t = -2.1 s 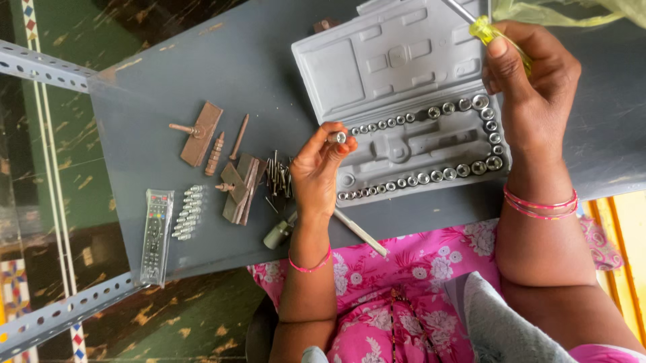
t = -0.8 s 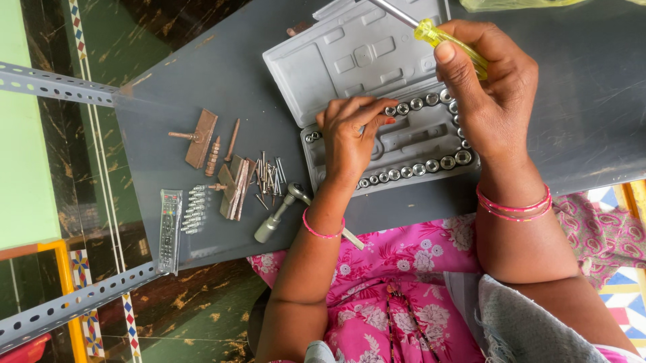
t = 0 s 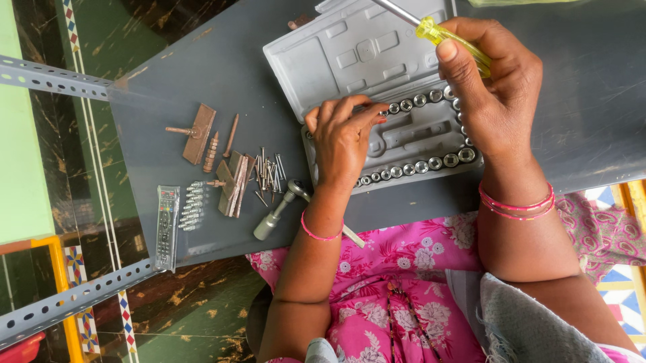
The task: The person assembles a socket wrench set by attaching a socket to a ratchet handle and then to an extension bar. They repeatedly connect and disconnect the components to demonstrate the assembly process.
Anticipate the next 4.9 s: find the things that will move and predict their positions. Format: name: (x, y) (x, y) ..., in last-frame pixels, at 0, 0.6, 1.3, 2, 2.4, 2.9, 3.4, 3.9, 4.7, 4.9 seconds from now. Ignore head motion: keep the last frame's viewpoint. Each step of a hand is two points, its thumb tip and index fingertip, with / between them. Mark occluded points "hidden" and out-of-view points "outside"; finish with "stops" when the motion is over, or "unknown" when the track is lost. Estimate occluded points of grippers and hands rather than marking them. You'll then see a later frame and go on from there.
yellow-handled socket driver: (430, 30) (391, 72) (370, 100) (372, 105) (369, 110) (368, 108) (371, 109) (373, 104) (372, 101) (369, 105)
chrome socket: (384, 111) (307, 95) (320, 103) (313, 102) (309, 104) (309, 102) (307, 107) (308, 98) (308, 96) (309, 102)
left hand: (377, 117)/(384, 102) (310, 99)/(303, 84) (309, 104)/(312, 90) (309, 104)/(300, 86) (299, 107)/(292, 74) (302, 102)/(295, 72) (302, 108)/(288, 72) (303, 115)/(292, 80) (302, 109)/(292, 74) (300, 103)/(294, 74)
right hand: (443, 48)/(442, 34) (405, 79)/(406, 67) (384, 105)/(381, 88) (384, 112)/(385, 99) (382, 113)/(381, 106) (382, 111)/(383, 103) (383, 112)/(382, 104) (385, 108)/(386, 100) stops

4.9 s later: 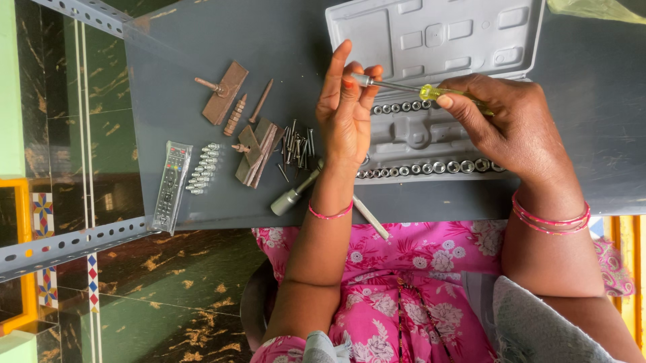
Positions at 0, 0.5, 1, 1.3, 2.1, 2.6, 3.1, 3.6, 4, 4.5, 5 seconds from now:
yellow-handled socket driver: (428, 93) (442, 82) (463, 66) (480, 57) (491, 54) (492, 55) (483, 58) (481, 59) (481, 57) (443, 87) (440, 93)
chrome socket: (359, 79) (349, 73) (349, 69) (362, 75) (439, 104) stops
small chrome socket: (406, 106) (406, 106) (406, 106) (406, 106) (406, 106) (406, 106) (406, 106) (404, 107) (394, 88) (370, 84) (367, 82)
left hand: (350, 78)/(346, 46) (338, 80)/(336, 54) (350, 77)/(346, 54) (363, 78)/(372, 67) (432, 111)/(446, 94) (430, 115)/(439, 85) (406, 116)/(406, 99) (402, 112)/(404, 101) (386, 89)/(390, 78) (371, 87)/(363, 70) (357, 84)/(359, 67)
right hand: (445, 99)/(447, 89) (459, 90)/(457, 81) (478, 71)/(477, 67) (500, 62)/(490, 63) (515, 62)/(499, 61) (514, 62)/(498, 61) (505, 65)/(490, 66) (503, 64)/(488, 65) (503, 63)/(491, 64) (462, 89)/(458, 84) (458, 95)/(457, 89)

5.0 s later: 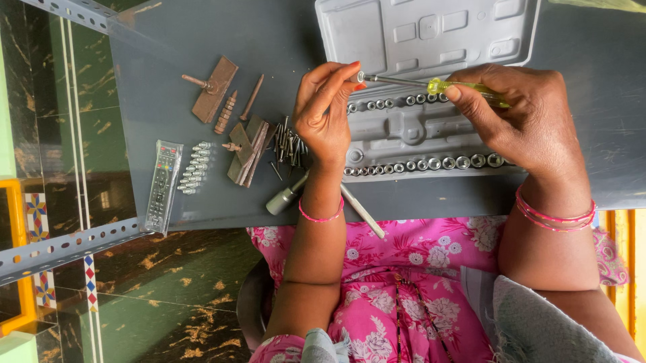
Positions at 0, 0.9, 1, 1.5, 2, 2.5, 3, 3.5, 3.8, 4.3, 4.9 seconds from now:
yellow-handled socket driver: (436, 87) (438, 87) (438, 86) (432, 81) (428, 89) (425, 86) (399, 101) (392, 108) (394, 113) (346, 142) (338, 130)
small chrome socket: (359, 77) (364, 87) (364, 87) (368, 82) (360, 82) (363, 84) (331, 75) (335, 83) (335, 88) (283, 104) (281, 108)
left hand: (349, 78)/(352, 61) (352, 83)/(366, 68) (351, 82)/(363, 65) (357, 83)/(371, 68) (351, 79)/(360, 66) (352, 77)/(361, 80) (328, 81)/(355, 58) (332, 90)/(350, 76) (330, 95)/(353, 83) (284, 107)/(304, 109) (280, 116)/(301, 93)
right hand: (454, 88)/(453, 81) (450, 92)/(456, 80) (452, 93)/(456, 79) (445, 91)/(446, 70) (437, 93)/(443, 79) (435, 89)/(441, 76) (414, 102)/(410, 120) (399, 122)/(396, 112) (393, 125)/(396, 121) (353, 136)/(360, 164) (337, 139)/(342, 134)

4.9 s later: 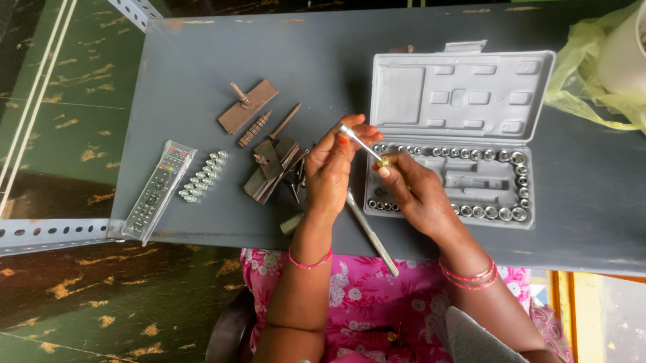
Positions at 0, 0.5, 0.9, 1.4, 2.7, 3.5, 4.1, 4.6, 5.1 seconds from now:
yellow-handled socket driver: (382, 162) (389, 171) hidden hidden (384, 191) (389, 197) (389, 188) (391, 186) (393, 179)
small chrome socket: (345, 130) (372, 151) (401, 177) hidden (349, 154) (339, 151) (355, 141) (357, 147) (359, 141)
left hand: (343, 136)/(362, 123) (388, 154)/(366, 144) (403, 179)/(405, 164) (333, 189)/(360, 206) (347, 157)/(359, 142) (338, 155)/(350, 145) (342, 139)/(360, 131) (355, 147)/(362, 138) (357, 141)/(358, 131)
right hand: (382, 169)/(380, 167) (389, 178)/(383, 175) (385, 179)/(379, 166) (373, 217)/(366, 221) (375, 195)/(380, 210) (383, 197)/(384, 220) (382, 189)/(382, 213) (386, 185)/(384, 210) (380, 178)/(389, 180)

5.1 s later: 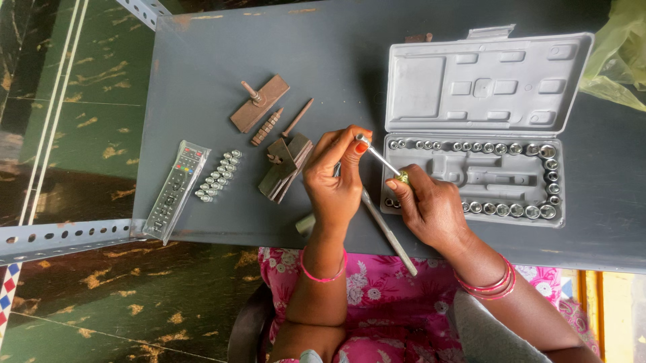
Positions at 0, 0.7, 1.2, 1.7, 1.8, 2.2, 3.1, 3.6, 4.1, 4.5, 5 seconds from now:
yellow-handled socket driver: (401, 177) (409, 179) (401, 184) (396, 186) (397, 185) (390, 192) (402, 191) (397, 198) (379, 203) (388, 204) (385, 198)
small chrome socket: (362, 139) (371, 149) (372, 145) (362, 145) (361, 144) (325, 147) (363, 161) (364, 164) (348, 168) (353, 168) (331, 151)
left hand: (360, 140)/(362, 128) (370, 152)/(381, 141) (365, 144)/(383, 141) (361, 153)/(380, 152) (362, 152)/(378, 151) (322, 151)/(338, 143) (363, 164)/(381, 165) (363, 169)/(383, 174) (354, 168)/(368, 182) (356, 174)/(371, 184) (334, 156)/(345, 158)
right hand: (386, 177)/(396, 177) (392, 174)/(402, 173) (387, 180)/(386, 199) (382, 182)/(382, 205) (384, 182)/(382, 205) (385, 199)/(386, 215) (383, 189)/(388, 193) (386, 196)/(383, 220) (385, 213)/(389, 233) (382, 213)/(386, 219) (379, 208)/(386, 219)

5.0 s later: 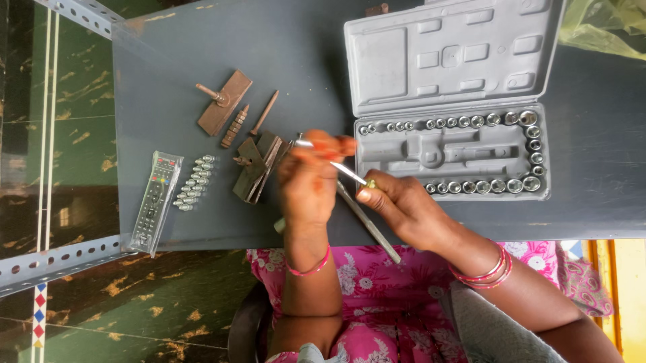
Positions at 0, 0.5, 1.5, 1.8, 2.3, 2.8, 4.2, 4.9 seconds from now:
yellow-handled socket driver: (369, 185) (559, 105) (547, 94) (356, 234) (371, 219) (425, 196) (392, 171) (388, 179)
small chrome socket: (304, 144) (379, 133) (427, 122) (433, 127) stops
chrome socket: (442, 188) (442, 188) (442, 188) (442, 188) (442, 188) (444, 190) (342, 146) (344, 154)
left hand: (303, 151)/(317, 151) (380, 140)/(375, 124) (411, 141)/(421, 123) (418, 196)/(420, 175) (433, 196)/(431, 180) (428, 195)/(430, 179) (336, 143)/(336, 130) (337, 155)/(338, 141)
right hand: (363, 196)/(374, 206) (560, 119)/(536, 95) (543, 112)/(510, 94) (364, 245)/(345, 221) (378, 228)/(356, 205) (422, 198)/(395, 171) (392, 176)/(390, 156) (397, 178)/(378, 185)

